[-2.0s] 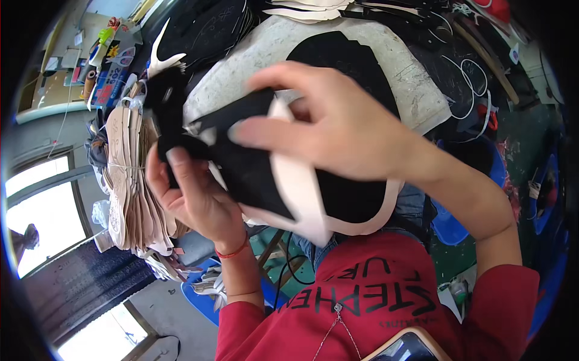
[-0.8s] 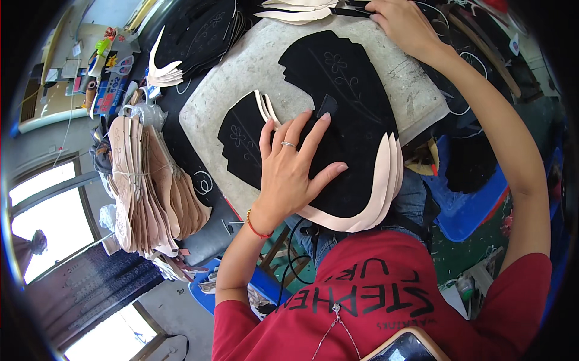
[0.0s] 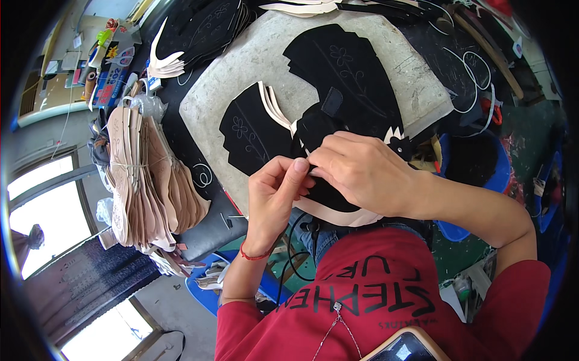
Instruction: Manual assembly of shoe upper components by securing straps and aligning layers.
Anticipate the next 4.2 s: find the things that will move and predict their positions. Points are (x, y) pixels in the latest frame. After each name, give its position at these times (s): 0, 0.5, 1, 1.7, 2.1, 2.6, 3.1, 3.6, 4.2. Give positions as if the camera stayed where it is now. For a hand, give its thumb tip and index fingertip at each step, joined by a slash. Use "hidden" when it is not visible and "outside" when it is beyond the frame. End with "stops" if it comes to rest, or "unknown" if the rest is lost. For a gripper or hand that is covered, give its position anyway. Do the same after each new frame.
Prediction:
black shoe upper with cream trim: (337, 171) (341, 170) (335, 171) (330, 170) (328, 173) stops
black strap with stud: (362, 152) (351, 120) (344, 127) (330, 124) (328, 127) (323, 132) (329, 128) (324, 139) (342, 151)
left hand: (301, 161)/(307, 170) (312, 141)/(301, 119) (303, 137)/(301, 125) (302, 137)/(298, 126) (300, 138)/(299, 130) (298, 145)/(296, 137) (294, 146)/(292, 131) (296, 154)/(293, 146) (293, 158)/(292, 136)
right hand: (320, 179)/(327, 167) (325, 119)/(328, 126) (315, 133)/(314, 140) (308, 141)/(320, 145) (305, 140)/(317, 142) (300, 147)/(313, 148) (301, 148)/(316, 147) (297, 155)/(312, 156) (308, 160)/(319, 147)

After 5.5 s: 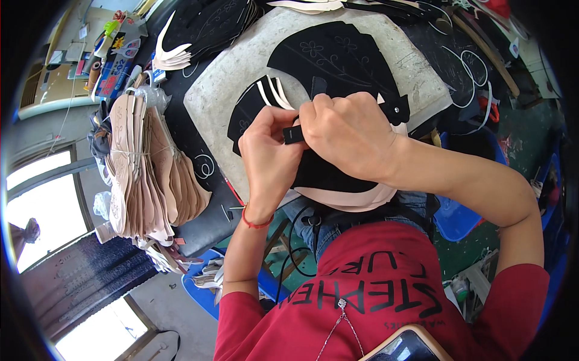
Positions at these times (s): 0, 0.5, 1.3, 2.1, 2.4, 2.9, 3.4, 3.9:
black shoe upper with cream trim: (329, 158) (330, 158) (316, 145) stops
black strap with stud: (342, 122) (326, 100) (316, 80) hidden hidden (412, 153) (424, 148) hidden
smartphone in beige case: (407, 347) (407, 347) (407, 347) (454, 221) (392, 99) (359, 105) (374, 100) (473, 76)
left hand: (301, 134)/(299, 117) (300, 120)/(297, 111) (271, 113)/(268, 93) (424, 170)/(447, 207) (329, 99)/(367, 91) (304, 121)/(334, 99) (327, 120)/(352, 97) (375, 135)/(366, 96)
right hand: (318, 133)/(318, 126) (309, 120)/(319, 124) (298, 97)/(324, 92) (439, 145)/(428, 147) (446, 139)/(415, 114) (381, 164)/(382, 117) (400, 157)/(400, 117) (503, 106)/(484, 93)

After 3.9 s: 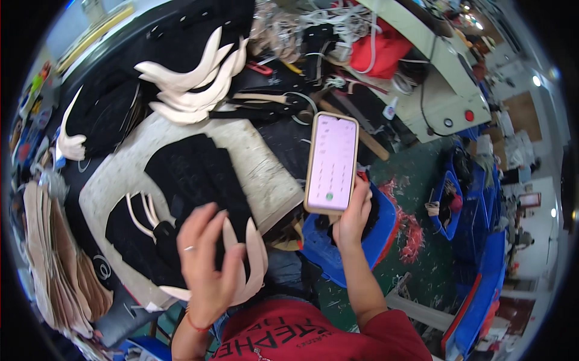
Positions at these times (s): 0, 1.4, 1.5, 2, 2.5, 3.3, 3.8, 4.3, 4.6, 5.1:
black shoe upper with cream trim: (185, 253) (185, 253) (185, 253) (185, 253) (185, 253) (189, 251) (214, 253) (204, 265) stops
black strap with stud: hidden hidden hidden hidden hidden (224, 252) (242, 228) (200, 235) (205, 236) (202, 231)
smartphone in beige case: (332, 163) (364, 114) stops
left hand: (231, 247)/(219, 217) (185, 252)/(160, 224) (187, 252)/(159, 225) (187, 252)/(161, 224) (188, 251)/(157, 223) (208, 254)/(212, 260) (197, 256)/(165, 219) (177, 247)/(174, 235) (182, 247)/(180, 236) (178, 250)/(182, 235)
right hand: (365, 182)/(346, 173) (379, 124)/(374, 110) (377, 120)/(369, 105) (380, 124)/(374, 111) (375, 116)/(383, 105) (227, 267)/(221, 250) (227, 235)/(227, 223) (194, 240)/(195, 234) (196, 238)/(192, 231) (193, 241)/(189, 231)

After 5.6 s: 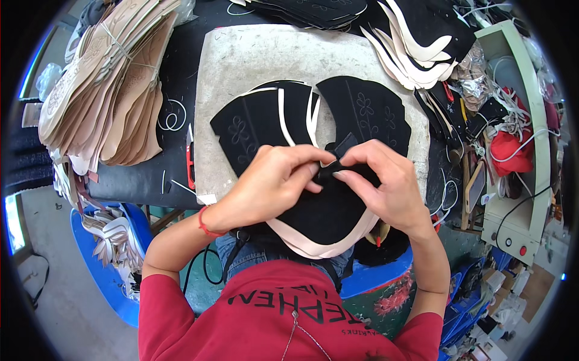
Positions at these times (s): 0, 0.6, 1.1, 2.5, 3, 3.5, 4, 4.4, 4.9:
black shoe upper with cream trim: (320, 200) (314, 201) (309, 194) (315, 201) (316, 201) (314, 198) (479, 21) (415, 30) (399, 14)
black strap with stud: (360, 171) (366, 176) (353, 180) (349, 195) (356, 170) (346, 163) hidden hidden hidden
left hand: (313, 163)/(328, 159) (323, 160)/(328, 163) (319, 157)/(309, 144) (322, 167)/(316, 163) (311, 162)/(303, 162) (313, 151)/(304, 121) (482, 317)/(517, 299) (334, 250)/(378, 225) (313, 168)/(327, 142)
right hand: (348, 173)/(350, 166) (348, 175)/(348, 168) (364, 163)/(354, 146) (377, 169)/(362, 166) (349, 162)/(338, 155) (331, 192)/(333, 174) unknown

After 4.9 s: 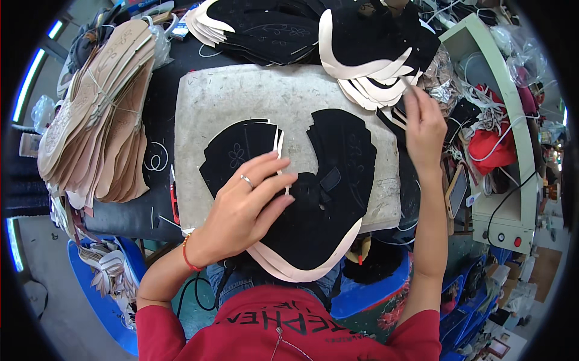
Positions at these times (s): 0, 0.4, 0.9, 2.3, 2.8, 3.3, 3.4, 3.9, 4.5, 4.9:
black shoe upper with cream trim: (357, 38) (364, 44) (391, 27) (378, 47) stops
black strap with stud: (409, 88) (392, 4) hidden (331, 206) (332, 211) (318, 216) (328, 220) (334, 203) (333, 203) (332, 214)
left hand: (283, 200)/(292, 175) (314, 218)/(321, 192) (316, 222)/(320, 191) (304, 208)/(308, 197) (303, 208)/(305, 197) (302, 200)/(302, 191) (301, 203)/(303, 192) (299, 199)/(305, 185) (300, 201)/(307, 192) (293, 201)/(298, 194)
right hand: (408, 98)/(410, 91) (382, 4)/(393, 7) (399, 0)/outside (329, 208)/(324, 203) (307, 217)/(315, 206) (308, 211)/(318, 203) (310, 214)/(318, 203) (309, 200)/(314, 198) (310, 200)/(313, 202) (323, 200)/(319, 199)

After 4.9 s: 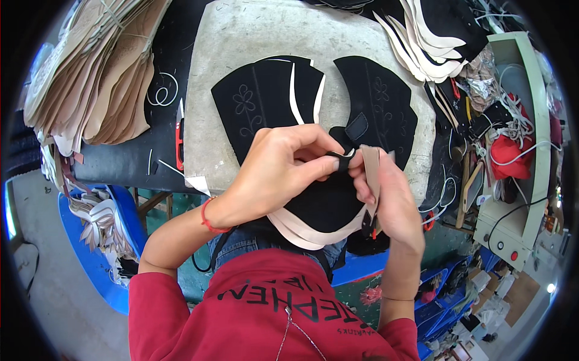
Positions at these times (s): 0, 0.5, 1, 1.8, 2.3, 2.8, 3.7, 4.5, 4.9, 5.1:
black shoe upper with cream trim: (327, 194) (318, 193) (316, 194) (319, 199) (323, 197) (321, 184) (315, 197) (305, 193) (433, 129) hidden
black strap with stud: (372, 179) (371, 177) (367, 164) (364, 168) (369, 173) (343, 150) (359, 159) (344, 158) (495, 110) hidden
left hand: (328, 156)/(334, 148) (323, 153)/(328, 145) (321, 157)/(328, 149) (323, 150)/(332, 152) (323, 148)/(332, 150) (297, 135)/(305, 136) (308, 162)/(297, 148) (298, 148)/(291, 143) (319, 222)/(338, 184) (317, 223)/(343, 185)
right hand: (366, 161)/(358, 159) (360, 192)/(362, 168) (344, 161)/(350, 152) (352, 167)/(356, 154) (349, 175)/(356, 159) (464, 222)/(470, 210) (348, 156)/(356, 147) (346, 149)/(338, 144) (485, 115)/(481, 99) unknown

